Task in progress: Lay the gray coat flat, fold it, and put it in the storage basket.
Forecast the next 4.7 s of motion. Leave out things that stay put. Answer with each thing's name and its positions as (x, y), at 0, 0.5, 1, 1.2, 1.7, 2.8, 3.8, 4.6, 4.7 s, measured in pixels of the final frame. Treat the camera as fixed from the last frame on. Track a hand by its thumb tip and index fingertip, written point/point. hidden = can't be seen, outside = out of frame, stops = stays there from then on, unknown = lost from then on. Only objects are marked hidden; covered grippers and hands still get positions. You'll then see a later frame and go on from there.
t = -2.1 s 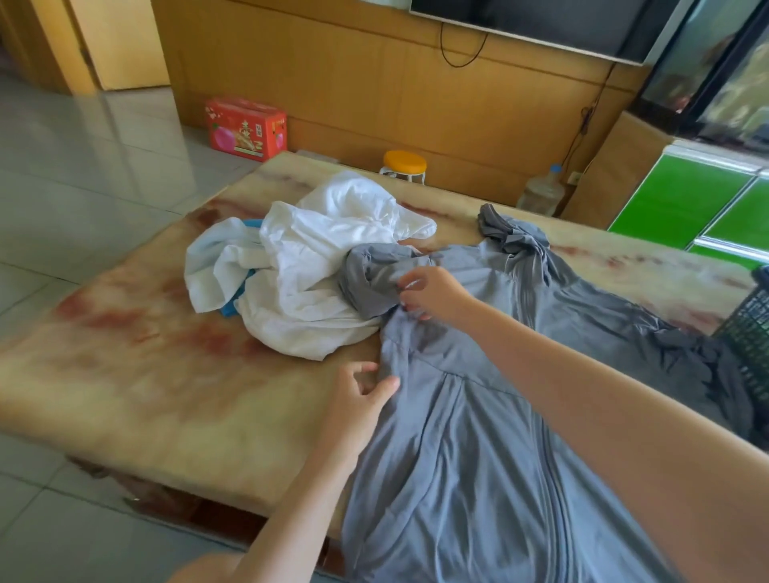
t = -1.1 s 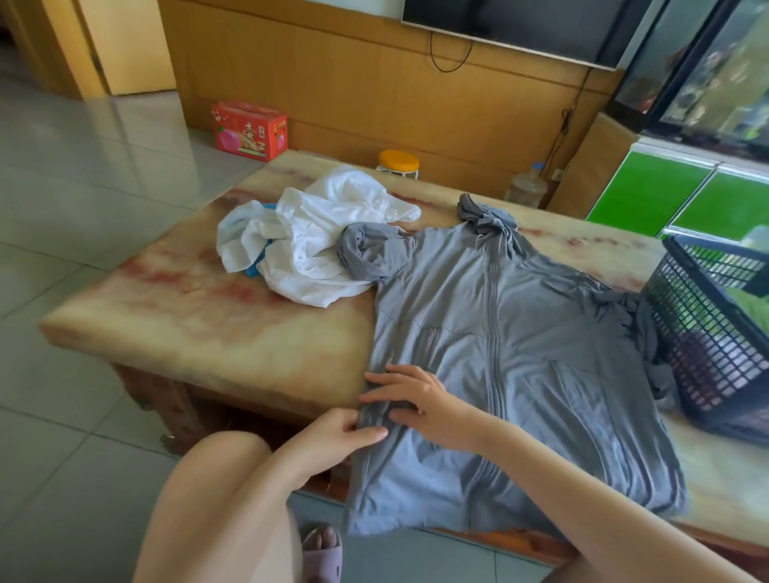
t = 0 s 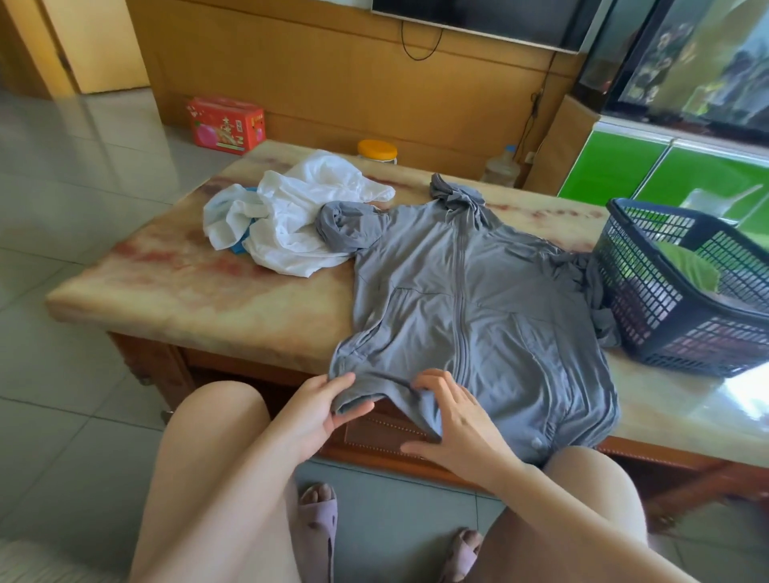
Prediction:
gray zip-up hooded coat: (464, 319) (470, 310) (475, 308) (473, 307) (473, 303) (470, 303) (473, 278) stops
left hand: (354, 376)/(368, 376) (358, 363)/(370, 358) (394, 389)/(383, 367) (402, 432)/(384, 395) (386, 406)/(388, 402) (417, 448)/(402, 429) (440, 415)/(438, 402) (468, 467)/(455, 464) (452, 469)/(436, 462)
right hand: (397, 445)/(405, 387) (446, 374)/(442, 370) (449, 356)/(441, 354) (444, 369)/(437, 369) (444, 366)/(437, 368) (441, 347)/(435, 349) (432, 306)/(436, 314) (436, 299)/(438, 306) (434, 300)/(437, 307)

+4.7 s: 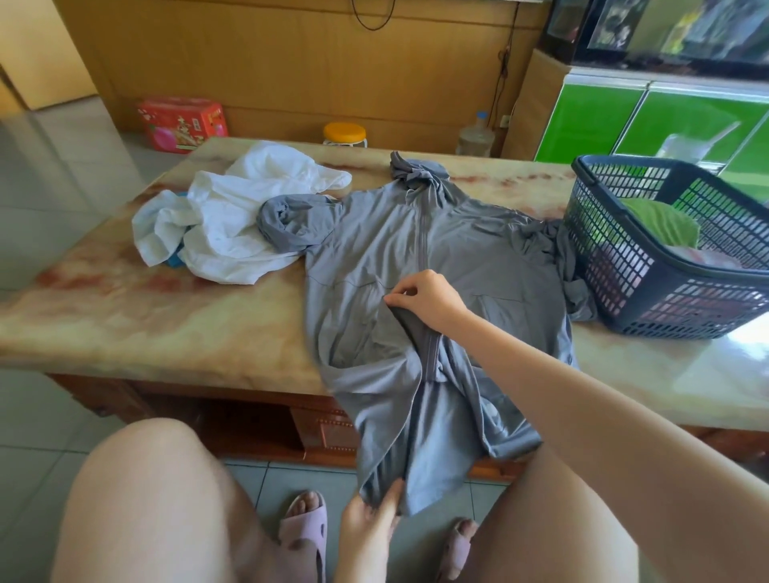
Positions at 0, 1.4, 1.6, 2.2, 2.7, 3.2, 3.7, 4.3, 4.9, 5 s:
gray zip-up hooded coat: (427, 262) (429, 307) (429, 308) (425, 313) (426, 308) (428, 307) (434, 312) (435, 311) stops
left hand: (415, 481)/(401, 472) (304, 450)/(311, 446) (316, 443)/(320, 440) (281, 454)/(288, 451) (304, 431)/(276, 427) (308, 382)/(299, 384) (309, 368)/(309, 380) (299, 372)/(279, 370) (291, 338)/(282, 333) (278, 341)/(272, 336)
right hand: (385, 296)/(390, 302) (501, 383)/(498, 380) (498, 402)/(499, 392) (425, 437)/(434, 415) (529, 415)/(554, 408) (570, 380)/(575, 389) (595, 371)/(611, 394) (611, 385)/(616, 386) (590, 367)/(602, 360) (595, 368)/(608, 362)

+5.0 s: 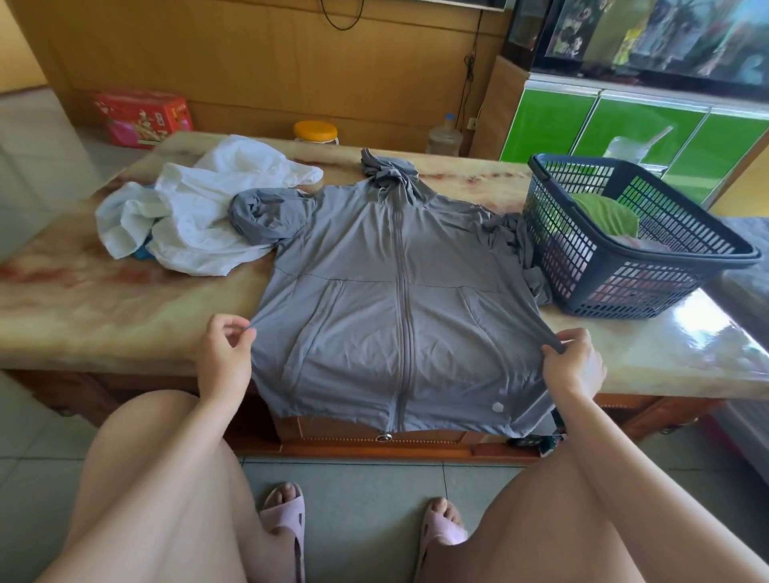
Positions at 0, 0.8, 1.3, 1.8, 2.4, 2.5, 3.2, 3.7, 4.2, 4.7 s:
gray zip-up hooded coat: (402, 291) (402, 292) (400, 273) (399, 252) (398, 253) (395, 243) (398, 277) (407, 250) (408, 251) (404, 265)
left hand: (253, 327)/(247, 323) (308, 319)/(306, 300) (377, 243)/(369, 225) (387, 222)/(381, 207) (379, 203)/(363, 190) (370, 198)/(355, 187) (395, 231)/(381, 220) (404, 147)/(402, 152) (417, 189)/(420, 182) (395, 262)/(388, 261)
right hand: (550, 345)/(561, 339) (453, 317)/(460, 302) (416, 228)/(415, 228) (373, 162)/(390, 153) (391, 129)/(390, 135) (402, 142)/(399, 143) (394, 255)/(398, 247) (420, 262)/(422, 269) (433, 210)/(432, 215) (437, 194)/(435, 208)

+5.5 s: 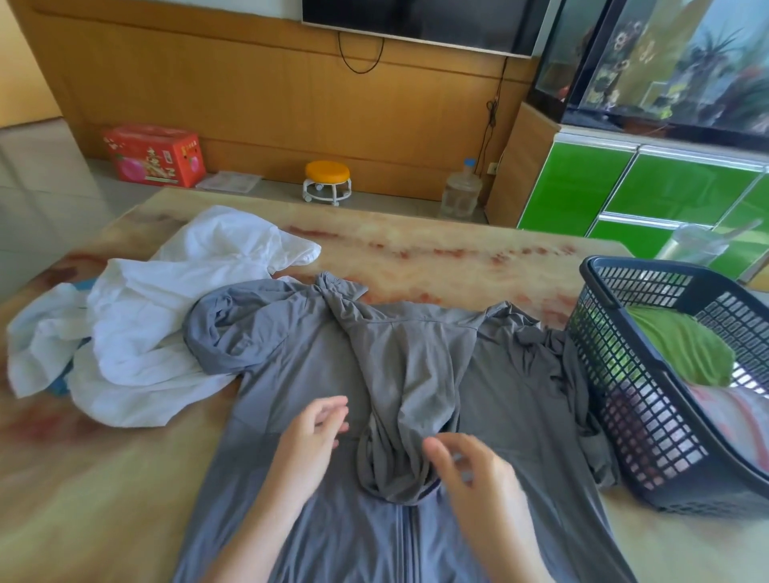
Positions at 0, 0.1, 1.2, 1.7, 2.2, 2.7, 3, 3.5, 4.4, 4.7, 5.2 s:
gray zip-up hooded coat: (406, 445) (406, 444) (410, 412) (398, 401) (392, 398) (371, 393) (404, 380) (387, 404) (409, 409) (412, 407) (404, 407)
left hand: (340, 413)/(352, 400) (352, 393)/(356, 387) (378, 313)/(375, 289) (372, 354)/(373, 329) (258, 284)/(250, 266) (294, 309)/(298, 299) (320, 388)/(335, 373) (289, 372)/(296, 358) (326, 317)/(323, 322) (302, 321)/(316, 327) (257, 330)/(298, 339)
right hand: (419, 446)/(427, 453) (438, 428)/(444, 424) (432, 327)/(448, 303) (403, 405)/(409, 359) (351, 334)/(347, 321) (346, 302)/(336, 305) (298, 325)/(317, 323) (392, 332)/(392, 337) (503, 344)/(502, 348) (442, 345)/(446, 325) (338, 352)/(348, 326)

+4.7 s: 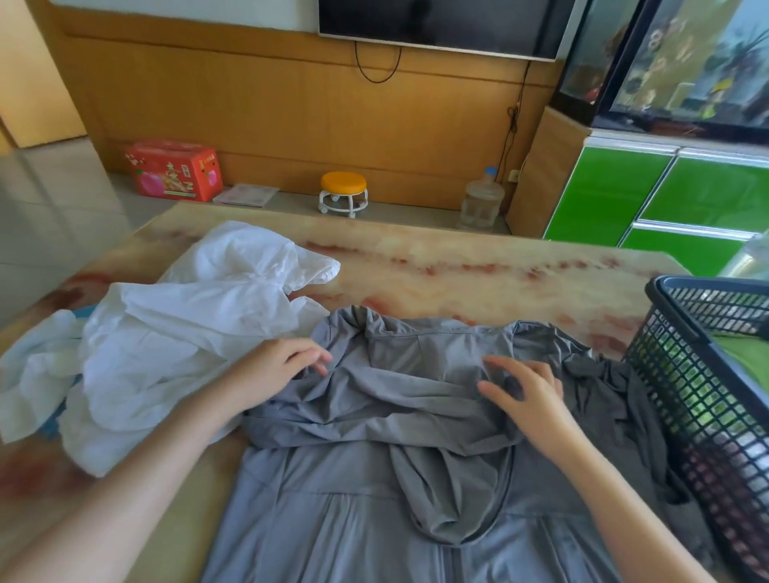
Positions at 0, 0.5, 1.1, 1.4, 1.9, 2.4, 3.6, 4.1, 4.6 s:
gray zip-up hooded coat: (451, 457) (442, 457) (436, 436) (439, 435) (437, 432) (440, 440) (440, 452) (452, 451) (445, 444)
left hand: (322, 352)/(337, 359) (272, 361)/(317, 371) (297, 299)/(301, 305) (331, 314)/(331, 314) (307, 270)/(297, 290) (328, 322)/(329, 318) (311, 408)/(316, 396) (321, 383)/(326, 384) (308, 300)/(311, 304)
right hand: (484, 380)/(486, 356) (363, 391)/(374, 358) (437, 320)/(433, 332) (439, 338)/(440, 343) (440, 323)/(456, 349) (462, 328)/(467, 321) (448, 405)/(451, 396) (484, 384)/(484, 382) (453, 329)/(455, 332)

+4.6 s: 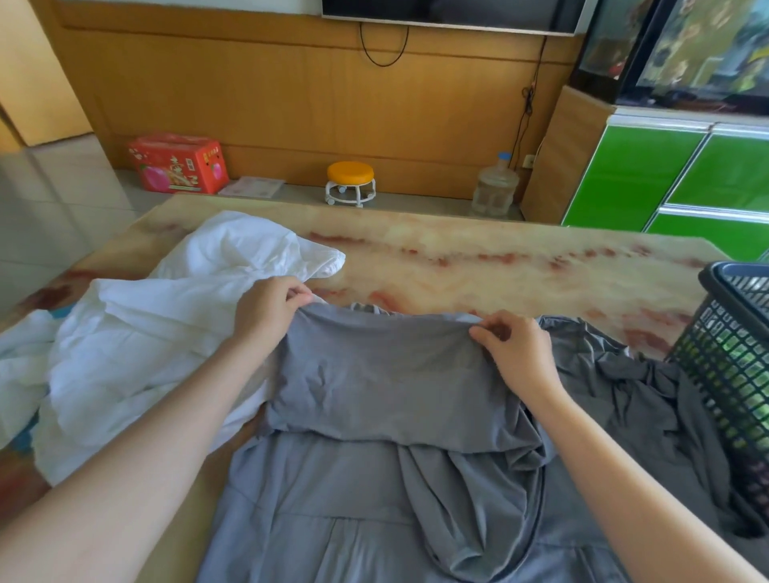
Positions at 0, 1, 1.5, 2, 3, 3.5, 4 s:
gray zip-up hooded coat: (463, 457) (480, 472) (478, 470) (476, 468) (478, 463) (519, 490) (514, 488)
left hand: (308, 296)/(311, 300) (494, 432)/(481, 367) (495, 436)/(484, 370) (485, 413)/(473, 360) (508, 407)/(497, 365) (550, 451)/(540, 390) (549, 448)/(540, 390)
right hand: (470, 326)/(472, 329) (657, 386)/(630, 366) (556, 388)/(553, 378) (584, 362)/(560, 345) (560, 404)/(550, 370) (593, 433)/(609, 410) (656, 440)/(622, 403)

